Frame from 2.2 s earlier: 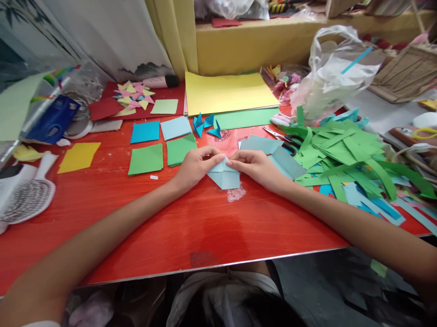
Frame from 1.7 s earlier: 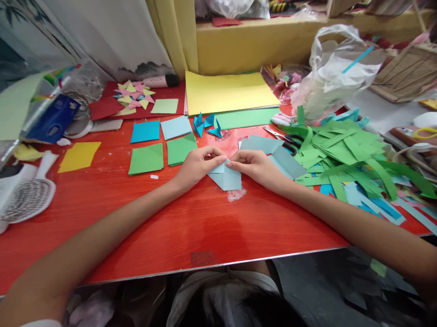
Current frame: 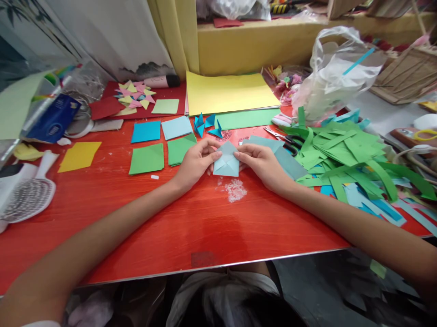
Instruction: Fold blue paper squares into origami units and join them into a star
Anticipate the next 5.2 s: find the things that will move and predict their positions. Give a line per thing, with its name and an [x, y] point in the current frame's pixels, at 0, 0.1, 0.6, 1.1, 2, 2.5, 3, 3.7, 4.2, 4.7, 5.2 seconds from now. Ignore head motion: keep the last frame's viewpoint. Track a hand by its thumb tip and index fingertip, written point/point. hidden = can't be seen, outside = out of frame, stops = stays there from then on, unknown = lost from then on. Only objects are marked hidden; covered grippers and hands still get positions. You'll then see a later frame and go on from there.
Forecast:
light blue origami paper: [227, 160] [228, 159] [230, 161] [228, 158] [231, 171] [231, 172] [231, 175] [232, 157] [230, 154] [225, 153] [220, 158]
left hand: [224, 153]/[222, 150] [223, 151]/[225, 147] [224, 151]/[226, 152] [224, 152]/[221, 150] [229, 160]/[225, 161] [228, 161]/[223, 162] [230, 159]/[225, 164] [230, 153]/[225, 156] [226, 154]/[224, 146] [217, 149]/[219, 149] unknown
right hand: [234, 152]/[232, 157] [236, 151]/[231, 148] [239, 151]/[230, 153] [236, 151]/[231, 152] [231, 157]/[230, 166] [228, 163]/[229, 167] [228, 165]/[227, 152] [233, 150]/[234, 157] [233, 154]/[230, 152] [240, 154]/[233, 154] [227, 164]/[224, 165]

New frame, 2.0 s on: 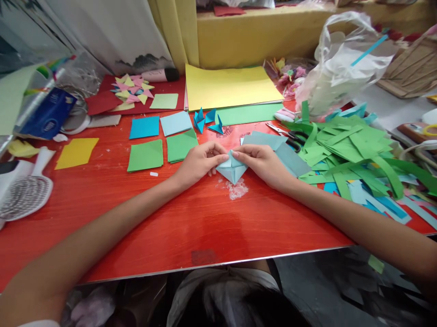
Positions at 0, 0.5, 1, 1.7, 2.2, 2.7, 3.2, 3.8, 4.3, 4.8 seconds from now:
light blue origami paper: [232, 168] [232, 168] [232, 172] [233, 153] [231, 150] [225, 149] [220, 154] [229, 154] [229, 160] [229, 160]
left hand: [230, 157]/[226, 158] [229, 157]/[224, 158] [231, 156]/[225, 160] [231, 149]/[226, 152] [227, 151]/[225, 142] [218, 145]/[219, 145] unknown
right hand: [232, 153]/[231, 162] [229, 160]/[230, 164] [229, 161]/[227, 149] [234, 146]/[235, 153] [234, 151]/[231, 148] [241, 150]/[234, 150] [228, 160]/[225, 162] [234, 145]/[234, 150] [236, 145]/[233, 153] [235, 145]/[233, 149]

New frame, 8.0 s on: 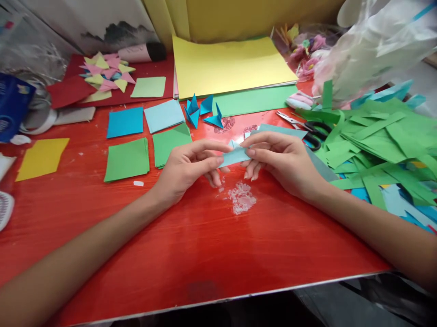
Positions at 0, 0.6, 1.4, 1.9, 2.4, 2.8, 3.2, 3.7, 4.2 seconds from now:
light blue origami paper: [234, 155] [234, 155] [231, 158] [229, 157] [230, 160] [234, 163] [223, 161] [227, 167] [227, 170]
left hand: [225, 160]/[230, 152] [221, 160]/[231, 157] [231, 164]/[226, 151] [235, 169]/[232, 153] [230, 157]/[228, 152] [243, 174]/[250, 154] [232, 160]/[229, 166] [231, 153]/[218, 179] [233, 156]/[214, 181]
right hand: [246, 152]/[241, 148] [246, 154]/[239, 154] [235, 158]/[237, 158] [234, 158]/[238, 166] [230, 166]/[236, 178] [236, 162]/[238, 175] [234, 161]/[230, 165] [231, 172]/[228, 177] [232, 170]/[243, 187]

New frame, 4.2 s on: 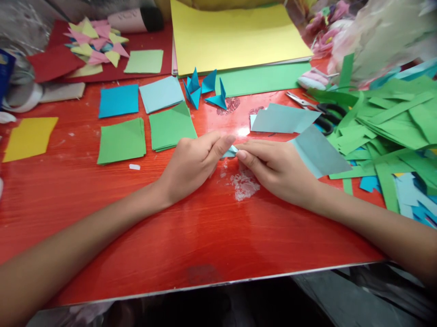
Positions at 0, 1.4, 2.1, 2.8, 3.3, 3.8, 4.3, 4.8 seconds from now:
light blue origami paper: [230, 152] [237, 155] [248, 151] [231, 138] [221, 131] [237, 136] [236, 147] [237, 146]
left hand: [238, 135]/[215, 165] [237, 150]/[234, 151] [240, 166]/[246, 162] [231, 134]/[213, 148] [222, 131]/[206, 139] [233, 147]/[234, 130] [234, 147]/[239, 131] [239, 154]/[250, 138]
right hand: [235, 152]/[246, 172] [234, 151]/[238, 179] [241, 148]/[232, 167] [233, 145]/[239, 166] [235, 154]/[234, 121] [236, 148]/[246, 164] [240, 144]/[242, 164] [244, 144]/[235, 162]

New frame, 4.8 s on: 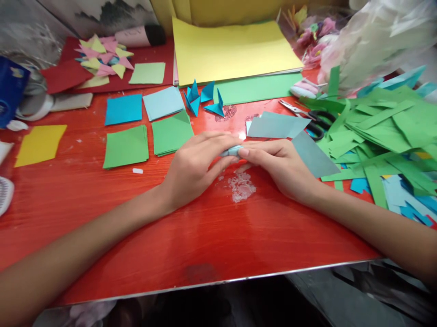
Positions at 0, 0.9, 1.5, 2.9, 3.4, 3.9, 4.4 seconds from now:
light blue origami paper: [233, 151] [225, 155] [229, 147] [231, 146] [233, 139] [231, 139] [230, 143]
left hand: [235, 158]/[245, 144] [235, 146]/[223, 161] [231, 150]/[237, 140] [224, 144]/[222, 147] [223, 146]/[227, 148] [222, 141]/[224, 139] [224, 140]/[218, 156]
right hand: [239, 149]/[232, 166] [223, 173]/[234, 173] [237, 160]/[244, 177] [235, 150]/[229, 148] [241, 148]/[235, 142] [234, 148]/[239, 152] [233, 149]/[237, 161]

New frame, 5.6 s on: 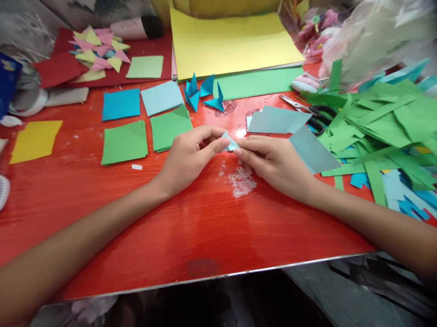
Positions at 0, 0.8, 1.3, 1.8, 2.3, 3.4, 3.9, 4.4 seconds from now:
light blue origami paper: [230, 143] [231, 144] [231, 146] [230, 138] [234, 136] [233, 143] [224, 163] [225, 161]
left hand: [231, 140]/[229, 144] [232, 146]/[226, 153] [228, 149]/[232, 149] [217, 140]/[229, 133] [225, 140]/[228, 136] [243, 151]/[229, 160] [239, 147]/[215, 169] [232, 140]/[221, 172]
right hand: [232, 149]/[242, 168] [234, 150]/[237, 163] [233, 148]/[241, 160] [232, 145]/[243, 161] [237, 147]/[237, 155] [235, 151]/[254, 169] [230, 162]/[252, 185] [233, 158]/[258, 179]

